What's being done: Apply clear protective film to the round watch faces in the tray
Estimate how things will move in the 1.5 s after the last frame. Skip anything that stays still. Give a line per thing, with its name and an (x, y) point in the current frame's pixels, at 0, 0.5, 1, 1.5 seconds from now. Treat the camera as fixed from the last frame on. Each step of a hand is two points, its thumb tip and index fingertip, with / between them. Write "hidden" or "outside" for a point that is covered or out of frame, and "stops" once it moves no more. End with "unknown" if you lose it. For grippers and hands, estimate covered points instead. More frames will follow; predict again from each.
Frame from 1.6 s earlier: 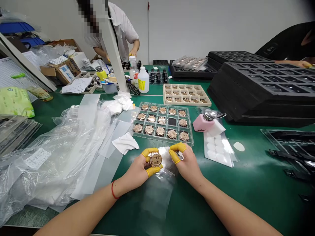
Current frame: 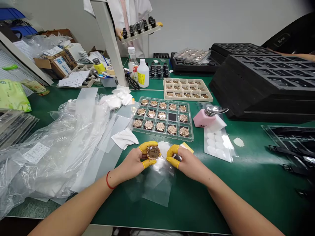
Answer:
rose-gold round watch case: (153, 153) (152, 152) (151, 152) (158, 161)
clear protective film sheet: (158, 180) (156, 180) (159, 179) (160, 197)
left hand: (157, 161)/(157, 145) (156, 161)/(157, 144) (157, 160)/(155, 144) (164, 171)/(164, 152)
right hand: (170, 159)/(170, 162) (171, 157)/(170, 160) (172, 161)/(173, 165) (162, 158)/(163, 164)

